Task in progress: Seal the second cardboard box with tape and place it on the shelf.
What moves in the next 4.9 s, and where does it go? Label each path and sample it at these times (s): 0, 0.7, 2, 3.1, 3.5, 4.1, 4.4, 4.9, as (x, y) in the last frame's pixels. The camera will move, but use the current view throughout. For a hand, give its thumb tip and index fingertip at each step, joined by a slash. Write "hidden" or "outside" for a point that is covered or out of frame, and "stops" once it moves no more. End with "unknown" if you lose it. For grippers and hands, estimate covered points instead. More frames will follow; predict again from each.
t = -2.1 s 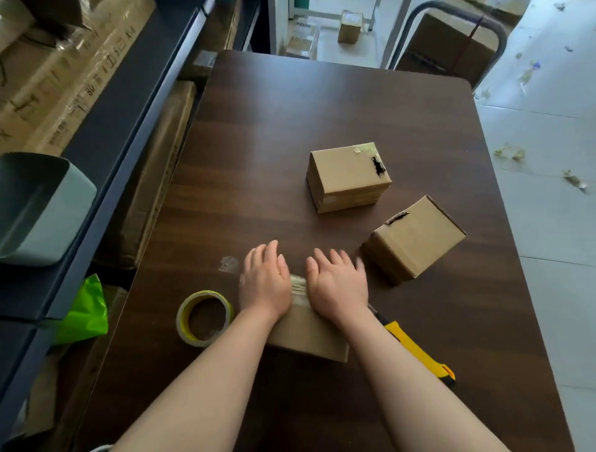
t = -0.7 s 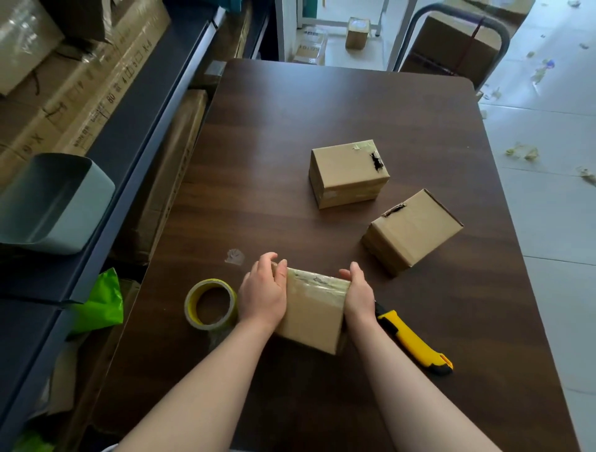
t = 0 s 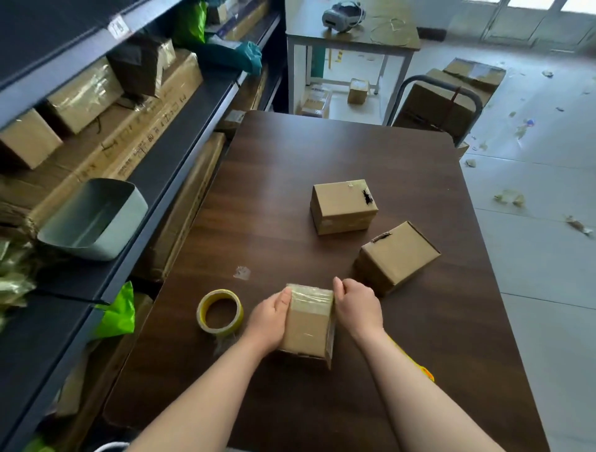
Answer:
taped cardboard box with shipping label: (308, 323) (302, 340) (306, 344) (282, 287) (114, 308) hidden hidden hidden
left hand: (286, 287)/(293, 293) (270, 286)/(262, 284) (300, 304)/(288, 312) (251, 289)/(249, 280) (62, 313)/(75, 304) unknown
right hand: (338, 276)/(340, 298) (325, 281)/(336, 275) (322, 277)/(322, 286) (284, 294)/(315, 261) (119, 318)/(158, 229) unknown

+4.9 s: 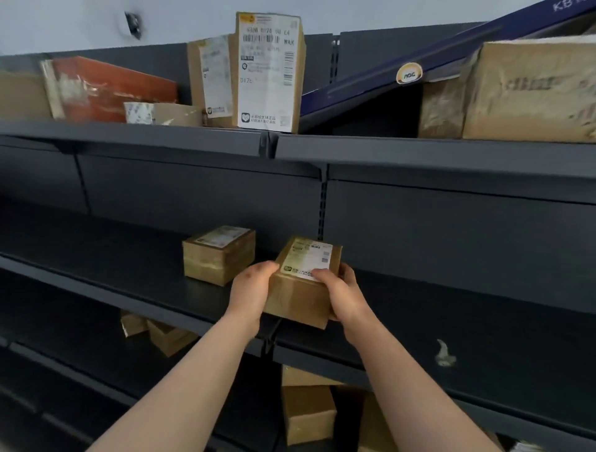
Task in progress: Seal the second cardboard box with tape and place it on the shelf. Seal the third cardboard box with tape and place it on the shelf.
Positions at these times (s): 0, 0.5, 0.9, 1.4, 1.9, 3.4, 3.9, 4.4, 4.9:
taped cardboard box with shipping label: (304, 281) (281, 264) (274, 259) (263, 262) hidden hidden hidden hidden hidden
left hand: (277, 263)/(289, 269) (256, 250)/(262, 253) (261, 243)/(255, 232) (373, 267)/(382, 263) outside unknown
right hand: (315, 267)/(331, 260) (282, 255)/(296, 249) (293, 248)/(319, 246) (419, 299)/(441, 290) unknown

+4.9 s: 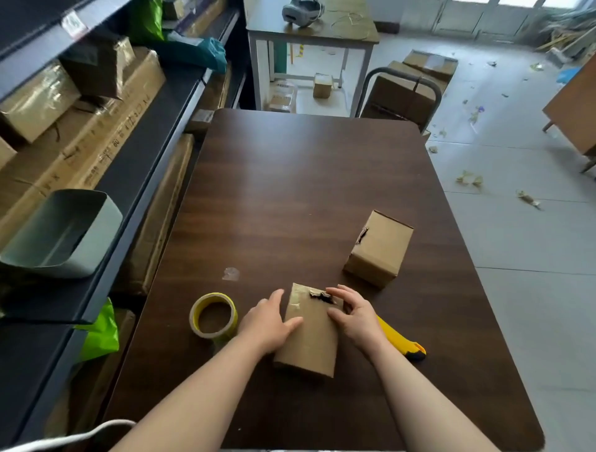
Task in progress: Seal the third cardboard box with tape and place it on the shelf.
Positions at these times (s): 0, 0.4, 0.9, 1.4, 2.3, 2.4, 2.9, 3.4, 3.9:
left hand: (302, 314)/(281, 291) (304, 317)/(285, 284) (303, 316)/(283, 278) (309, 294)/(301, 285) (305, 298)/(298, 289) (303, 297)/(298, 287) (312, 298)/(295, 293) (308, 313)/(302, 300) (308, 304)/(303, 299)
right hand: (328, 311)/(324, 290) (326, 307)/(321, 291) (336, 297)/(336, 283) (325, 296)/(323, 285) (326, 295)/(317, 294) (326, 294)/(318, 293) (314, 300)/(315, 297) (311, 317)/(316, 299) (314, 310)/(316, 300)

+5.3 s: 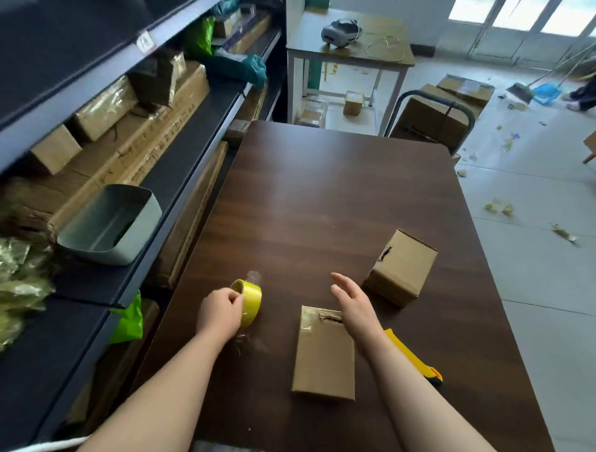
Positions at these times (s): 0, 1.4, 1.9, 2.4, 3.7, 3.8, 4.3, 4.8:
cardboard box with torn end: (325, 352) (325, 352) (325, 352) (325, 352) (323, 352) (322, 353) (308, 339) (304, 321)
roll of yellowish clear tape: (245, 303) (350, 297) (362, 299) (389, 327) (376, 336) (376, 338) (362, 348) (359, 343)
left hand: (240, 294)/(239, 300) (330, 259)/(321, 259) (333, 270)/(333, 273) (304, 295)/(304, 301) (302, 305)/(295, 308) (296, 303)/(295, 305) (343, 333)/(333, 303) (336, 328)/(302, 277)
right hand: (333, 284)/(330, 271) (343, 284)/(339, 285) (358, 285)/(365, 303) (376, 306)/(383, 316) (365, 317)/(368, 322) (365, 319)/(370, 325) (359, 322)/(363, 334) (355, 326)/(361, 344)

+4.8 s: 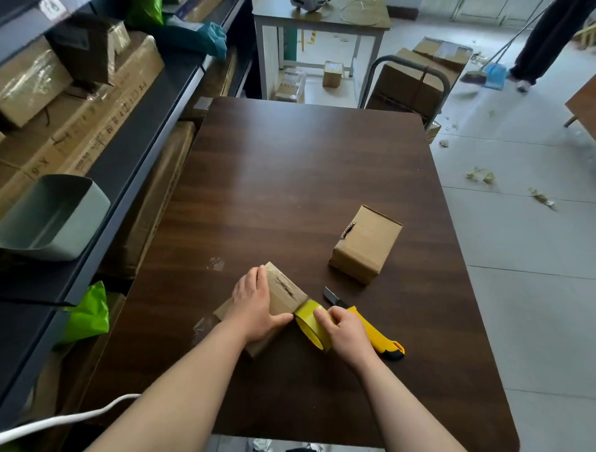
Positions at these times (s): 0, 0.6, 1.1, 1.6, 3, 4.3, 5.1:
cardboard box with torn end: (262, 307) (260, 278) (257, 279) (257, 279) (257, 279) (275, 267) (281, 312)
roll of yellowish clear tape: (315, 325) (324, 344) (303, 347) (301, 347) (277, 348) (185, 291) (186, 290)
yellow and black utility knife: (369, 329) (369, 329) (369, 329) (362, 329) (344, 314) hidden (346, 327)
left hand: (295, 311)/(261, 262) (280, 291)/(264, 248) (297, 313)/(293, 310) (296, 312)/(291, 314) (279, 308)/(273, 308) (213, 286)/(211, 269) (267, 277)/(254, 272)
right hand: (314, 308)/(320, 325) (320, 330)/(323, 332) (305, 336)/(307, 341) (355, 330)/(360, 311) (336, 314)/(345, 306) (285, 277)/(303, 260) (295, 277)/(314, 269)

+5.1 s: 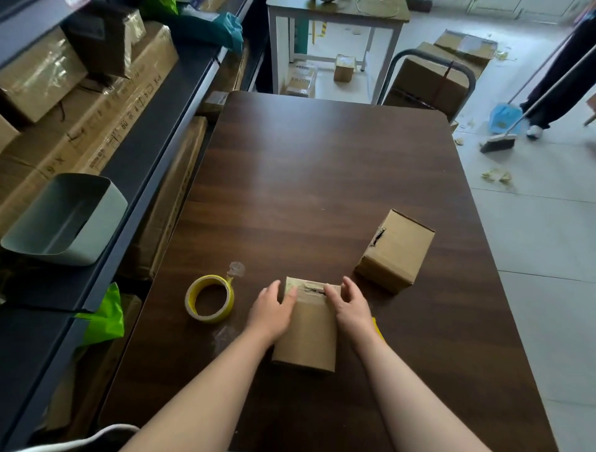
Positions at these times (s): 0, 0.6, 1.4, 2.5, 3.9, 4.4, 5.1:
cardboard box with torn end: (308, 323) (303, 330) (298, 343) stops
roll of yellowish clear tape: (210, 298) (210, 298) (297, 276) (324, 270) (313, 285) (322, 294) (361, 313)
left hand: (294, 286)/(278, 279) (268, 283)/(253, 270) (266, 284)/(269, 269) (320, 302)/(324, 287) (285, 260)/(286, 266) (285, 259)/(281, 247) (273, 285)/(269, 284)
right hand: (324, 286)/(341, 277) (334, 290)/(339, 283) (298, 283)/(294, 274) (330, 276)/(328, 269) (318, 290)/(316, 281) (320, 279)/(325, 293) (342, 285)/(359, 302)

